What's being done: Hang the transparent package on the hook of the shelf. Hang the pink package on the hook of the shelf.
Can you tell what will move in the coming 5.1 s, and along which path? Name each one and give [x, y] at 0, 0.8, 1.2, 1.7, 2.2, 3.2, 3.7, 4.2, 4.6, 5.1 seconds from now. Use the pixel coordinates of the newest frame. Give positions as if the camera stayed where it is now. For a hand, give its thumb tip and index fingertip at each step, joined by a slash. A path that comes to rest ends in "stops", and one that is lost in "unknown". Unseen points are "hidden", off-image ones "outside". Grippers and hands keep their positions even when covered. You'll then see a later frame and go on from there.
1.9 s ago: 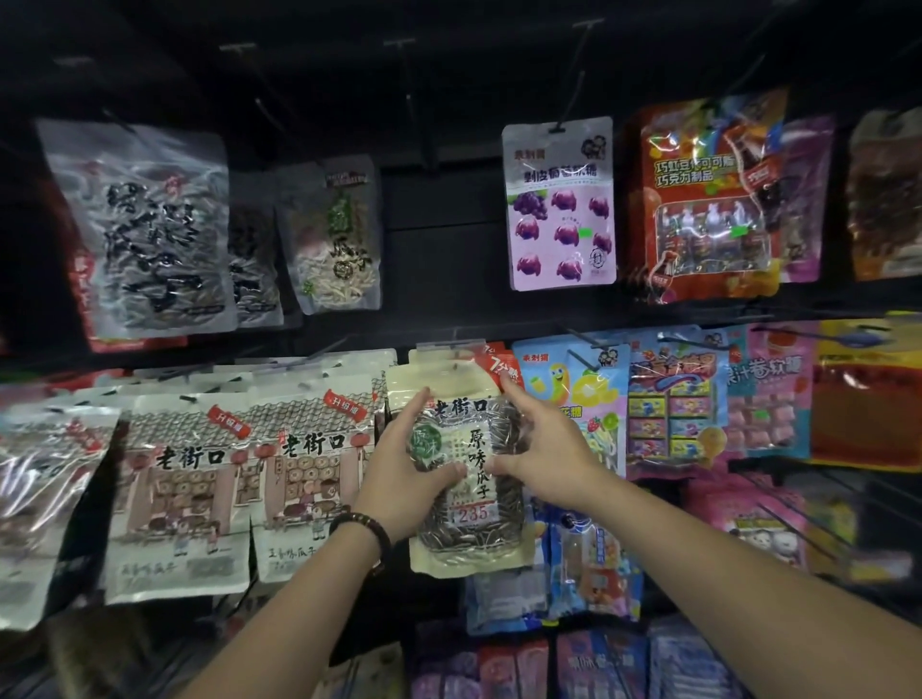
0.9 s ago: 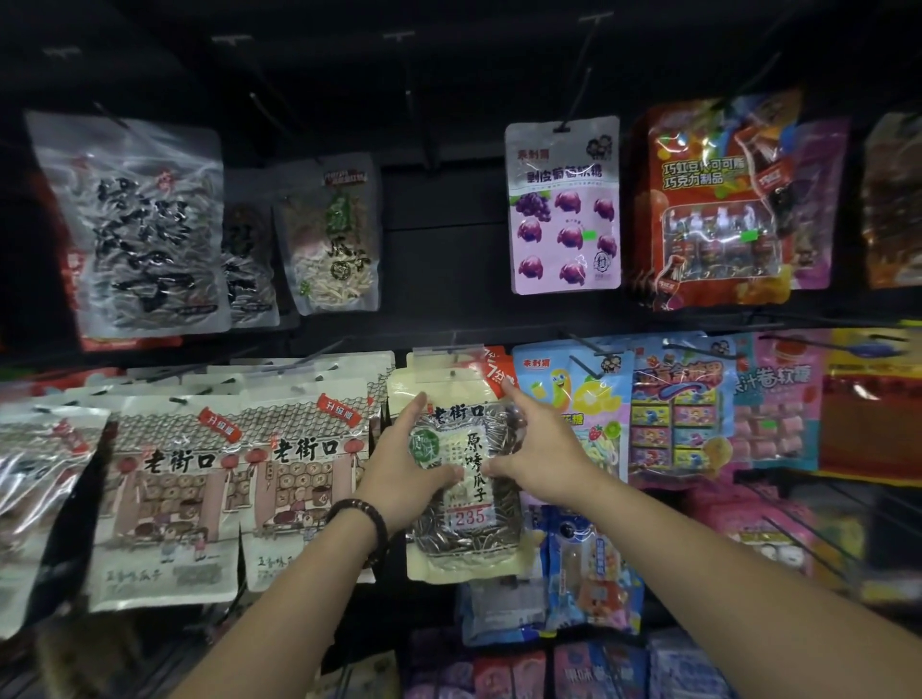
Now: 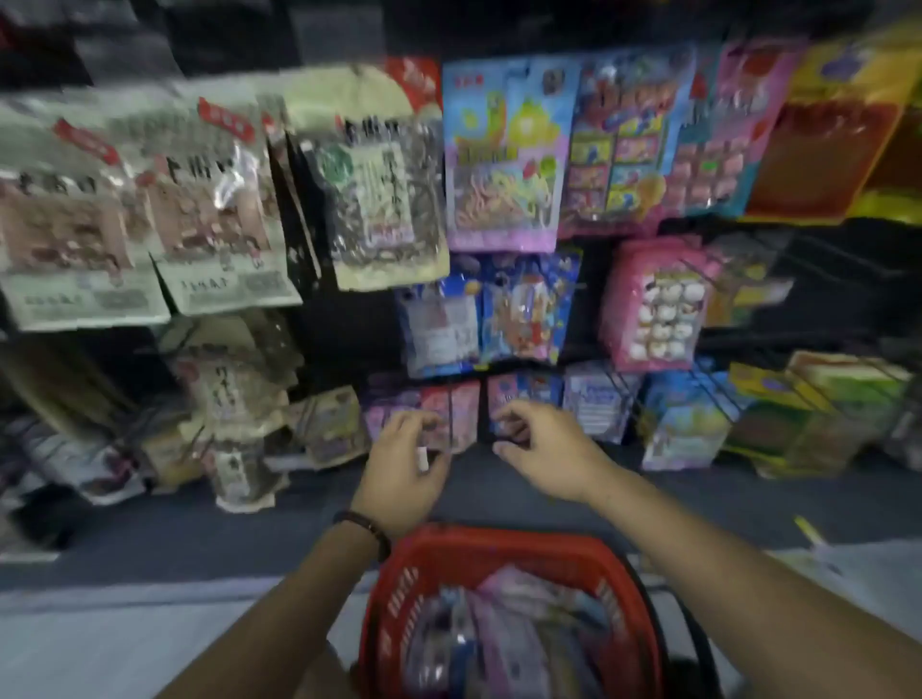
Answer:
pink and blue marshmallow package: [530, 620] [547, 623] [546, 635] [557, 590] [566, 535] [553, 375] [526, 338] [536, 251] [532, 223] [529, 234]
left hand: [440, 456]/[444, 431] [538, 600]/[524, 565] [530, 588]/[524, 592] [527, 591]/[528, 574] [499, 560]/[497, 569] [544, 392]/[497, 350] [488, 295]/[502, 304] [510, 221]/[514, 136] [511, 183]/[509, 75] [495, 195]/[492, 111]
right hand: [498, 452]/[495, 429] [567, 644]/[572, 644] [564, 630]/[565, 631] [577, 588]/[562, 621] [587, 546]/[589, 540] [575, 375]/[579, 352] [575, 334]/[580, 252] [576, 212]/[582, 107] [570, 175]/[578, 69] [565, 178]/[571, 82]

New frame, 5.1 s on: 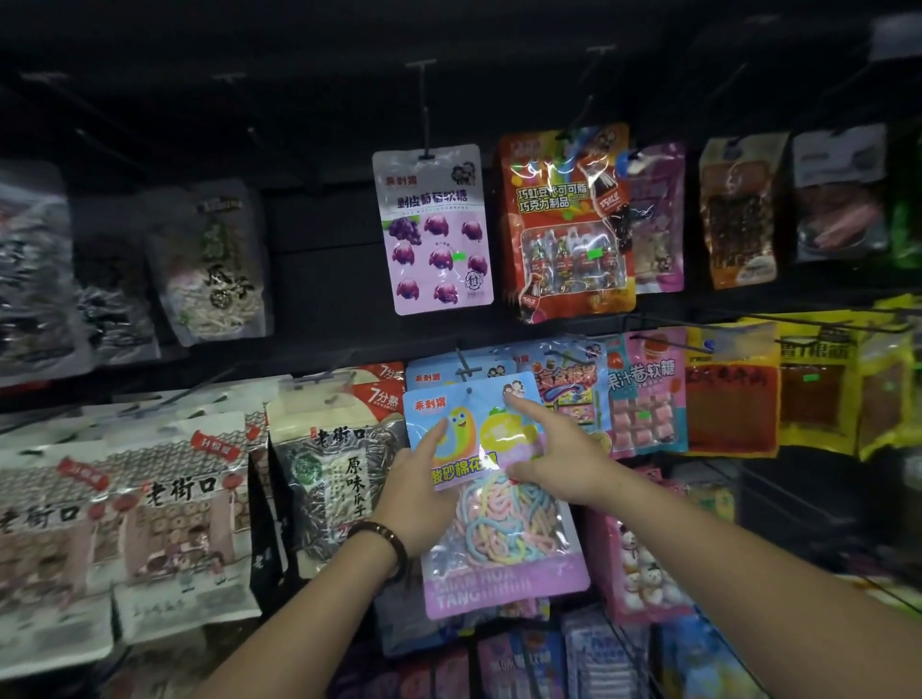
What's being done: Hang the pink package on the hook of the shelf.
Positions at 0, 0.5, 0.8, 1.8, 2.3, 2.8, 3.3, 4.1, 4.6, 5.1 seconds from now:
pink and blue marshmallow package: [493, 493] [474, 454] [473, 449] [467, 390] stops
pink and blue marshmallow package: hidden hidden hidden outside outside outside outside outside [504, 689] [483, 574]
left hand: [452, 486]/[444, 416] [472, 467]/[439, 404] [472, 489]/[438, 429] outside outside outside outside outside [475, 627]/[487, 608] [458, 547]/[421, 458]
right hand: [511, 473]/[505, 394] [492, 459]/[496, 386] [504, 500]/[513, 428] outside outside outside outside outside [513, 681]/[500, 624] [516, 569]/[515, 465]

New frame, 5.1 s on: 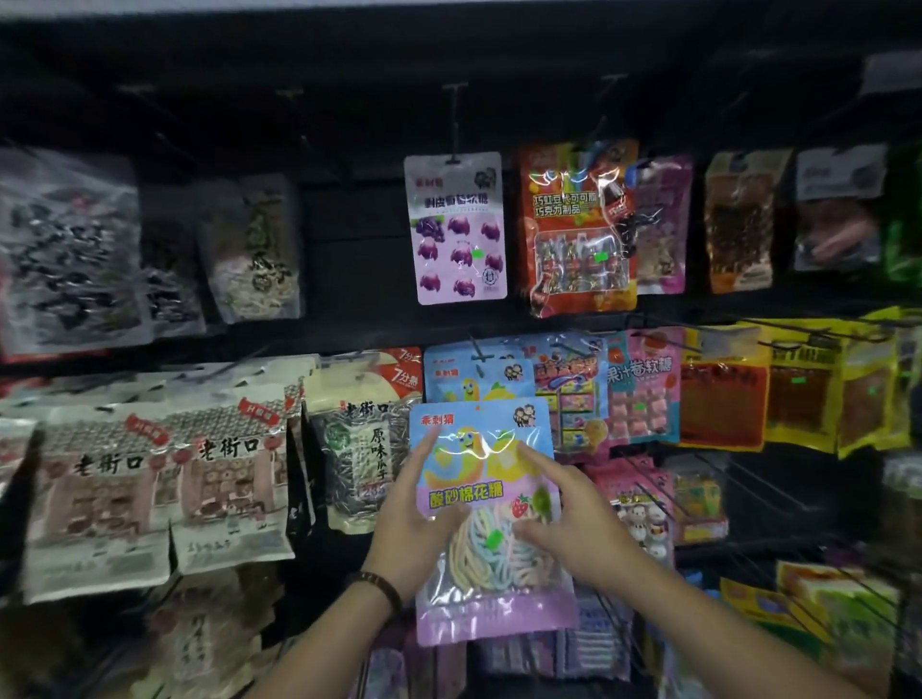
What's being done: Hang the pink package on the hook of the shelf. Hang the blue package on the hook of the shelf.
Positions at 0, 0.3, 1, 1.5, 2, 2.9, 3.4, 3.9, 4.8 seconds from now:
pink and blue marshmallow package: [490, 519] [496, 476] [502, 474] [506, 478] [498, 466] [483, 432] stops
left hand: [468, 504]/[440, 428] [472, 473]/[460, 396] [483, 462]/[460, 382] [485, 479]/[460, 377] [480, 466]/[454, 372] [485, 635]/[488, 628] outside outside outside
right hand: [516, 525]/[519, 439] [518, 474]/[523, 397] [521, 459]/[522, 385] [520, 449]/[520, 368] [517, 440]/[517, 365] [522, 630]/[510, 589] outside outside outside

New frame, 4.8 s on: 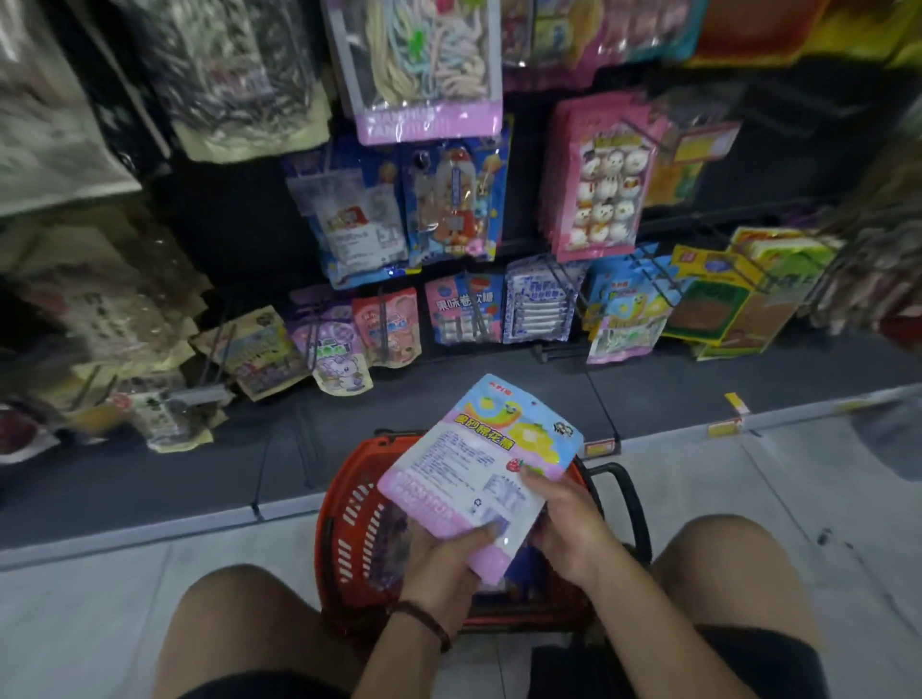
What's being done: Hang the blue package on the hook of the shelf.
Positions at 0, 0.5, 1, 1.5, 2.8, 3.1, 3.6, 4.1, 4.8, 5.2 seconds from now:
pink and blue marshmallow package: [483, 473] [505, 403] [455, 293] [462, 317] [434, 65] [434, 67] [429, 40] [420, 29] stops
left hand: [507, 530]/[482, 486] [445, 453]/[424, 414] [463, 331]/[463, 314] [385, 256]/[362, 205] outside [373, 2]/outside [389, 16]/outside [394, 112]/[385, 49] [432, 518]/[424, 514] [426, 504]/[417, 520]
right hand: [517, 472]/[508, 472] [552, 412]/[545, 404] [478, 413]/[451, 334] [504, 271]/[522, 156] outside outside outside [484, 120]/[481, 58] [499, 526]/[504, 526] [504, 547]/[504, 539]

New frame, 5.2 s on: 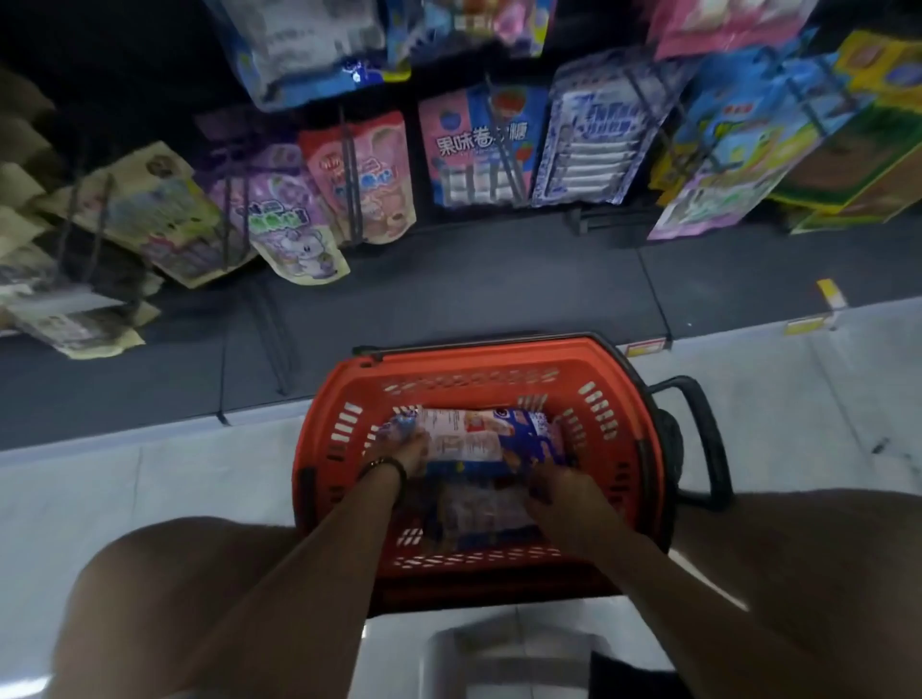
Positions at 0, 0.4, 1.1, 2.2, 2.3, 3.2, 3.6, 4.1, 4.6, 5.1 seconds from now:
blue candy machine package: [475, 441] [479, 450] [527, 452] [490, 368] [504, 355] [551, 60] [548, 45] outside outside outside
blue candy machine package: [483, 516] [483, 516] [483, 516] [483, 516] [483, 516] hidden hidden hidden hidden [512, 479]
left hand: [429, 433]/[419, 449] [461, 453]/[451, 458] [538, 575]/[510, 503] [432, 383]/[439, 336] [430, 341]/[450, 311] [551, 102]/outside [570, 122]/outside [516, 36]/outside [479, 40]/outside [487, 445]/[461, 438]
right hand: [532, 499]/[530, 484] [530, 507]/[520, 476] [581, 493]/[557, 470] [592, 430]/[638, 281] [591, 409]/[640, 245] [653, 75]/outside [659, 46]/outside [587, 128]/outside [562, 225]/[567, 167] [538, 441]/[537, 434]

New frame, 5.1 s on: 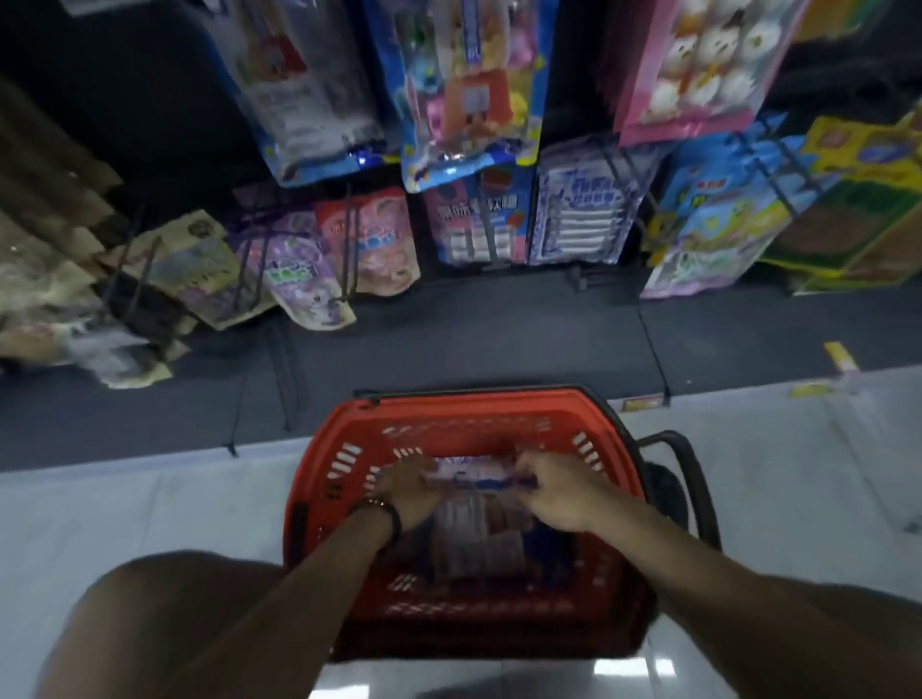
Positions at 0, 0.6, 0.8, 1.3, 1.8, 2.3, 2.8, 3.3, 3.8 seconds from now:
blue candy machine package: [483, 526] [486, 524] [491, 524] [470, 430] [469, 429] [432, 415] [469, 404] [489, 275] [507, 151]
left hand: [465, 490]/[444, 482] [460, 521]/[449, 470] [452, 517]/[454, 485] [432, 473]/[424, 445] [434, 482]/[439, 464] [445, 488]/[427, 457] [397, 446]/[399, 409] [438, 329]/[379, 181] [453, 194]/[425, 18]
right hand: [510, 489]/[512, 483] [525, 517]/[533, 500] [530, 525]/[535, 518] [521, 444]/[541, 460] [502, 494]/[500, 455] [430, 533]/[440, 464] [512, 449]/[540, 354] [542, 323]/[594, 181] [575, 185]/outside

